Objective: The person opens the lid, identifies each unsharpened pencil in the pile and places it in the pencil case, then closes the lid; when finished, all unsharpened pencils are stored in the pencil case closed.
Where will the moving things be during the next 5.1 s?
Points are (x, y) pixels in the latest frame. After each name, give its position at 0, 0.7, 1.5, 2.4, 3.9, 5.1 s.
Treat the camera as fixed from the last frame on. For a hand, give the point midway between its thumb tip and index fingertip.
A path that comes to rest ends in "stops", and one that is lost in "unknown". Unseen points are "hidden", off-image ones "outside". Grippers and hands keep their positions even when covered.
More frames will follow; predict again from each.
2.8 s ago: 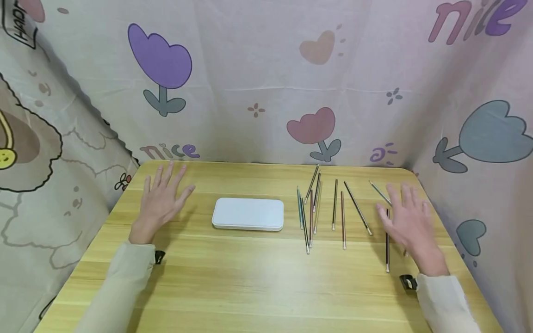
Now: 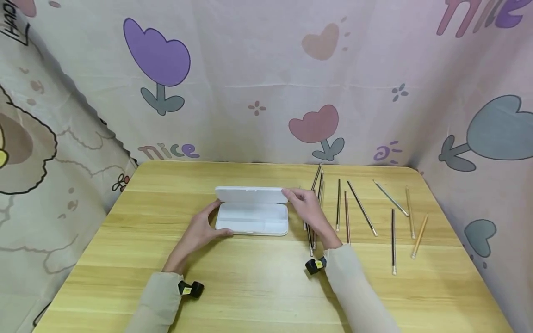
dark blue striped pencil: (393, 240) (393, 240) (393, 240) (393, 240) (390, 232) (308, 201)
right hand: (277, 191) (283, 185) (282, 190) (341, 202) (386, 223) (306, 207)

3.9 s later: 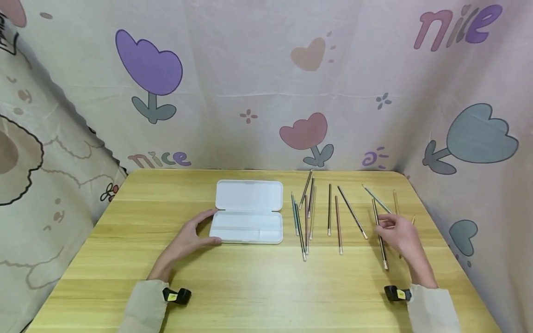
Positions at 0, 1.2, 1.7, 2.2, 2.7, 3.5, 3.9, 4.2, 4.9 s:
dark blue striped pencil: (380, 234) (300, 206) (264, 205) (244, 219) (244, 225) stops
right hand: (375, 225) (298, 212) (266, 211) (248, 221) (246, 223) (306, 202) (338, 198) (349, 205) (354, 213)

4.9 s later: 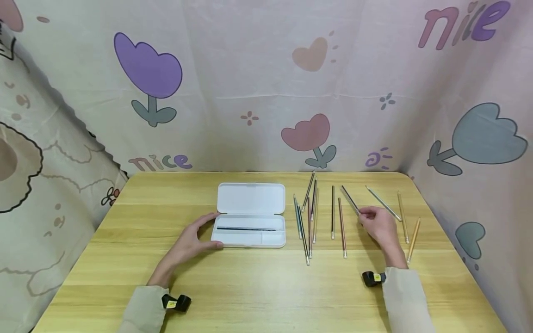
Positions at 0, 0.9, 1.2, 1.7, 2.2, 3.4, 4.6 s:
dark blue striped pencil: (356, 209) (318, 200) (295, 204) (260, 214) (248, 225) (250, 221) (250, 221)
red striped pencil: (342, 228) (342, 228) (342, 228) (342, 228) (342, 228) (342, 228) (337, 204)
right hand: (358, 216) (325, 211) (304, 214) (269, 218) (255, 226) (335, 205) (333, 205)

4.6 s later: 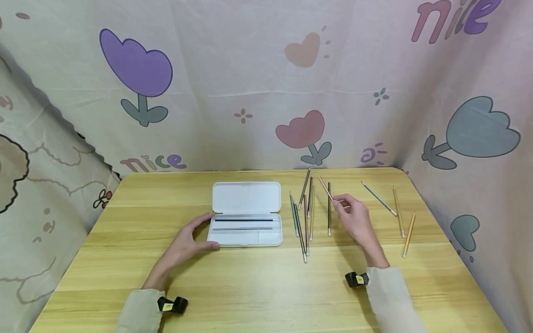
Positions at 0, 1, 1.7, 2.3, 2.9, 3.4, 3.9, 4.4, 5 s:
red striped pencil: (333, 201) (252, 216) (245, 227) stops
black striped pencil: (329, 208) (329, 208) (329, 208) (329, 208) (334, 209) (320, 200) (274, 215) (245, 224) (245, 222)
right hand: (329, 202) (260, 220) (261, 217) (318, 202) (331, 214) (323, 211) (286, 220) (253, 222) (267, 218)

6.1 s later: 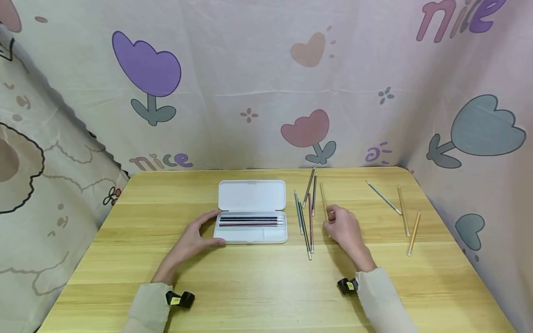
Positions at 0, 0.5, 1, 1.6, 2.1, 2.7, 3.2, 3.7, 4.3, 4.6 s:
yellow pencil: (325, 209) (322, 201) (293, 205) (273, 222) (259, 220) (250, 221) stops
right hand: (324, 218) (323, 216) (305, 217) (286, 224) (275, 221) (262, 222) (269, 219) (300, 219) (306, 227) (307, 227)

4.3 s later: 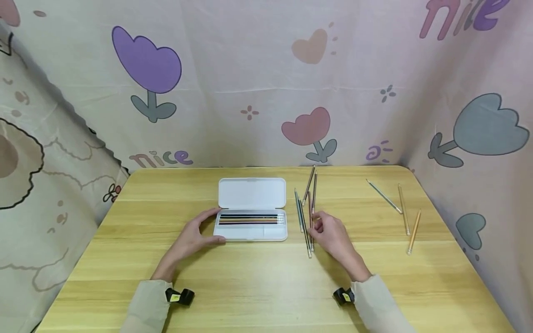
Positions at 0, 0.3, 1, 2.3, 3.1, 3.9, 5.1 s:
white plastic pencil case: (252, 211) (252, 211) (252, 211) (252, 211) (252, 211) (252, 211) (250, 222)
red striped pencil: (311, 221) (312, 222) (313, 221) (284, 213) (254, 218) (251, 219) hidden
right hand: (306, 226) (307, 225) (310, 226) (292, 226) (264, 220) (276, 199) (278, 209)

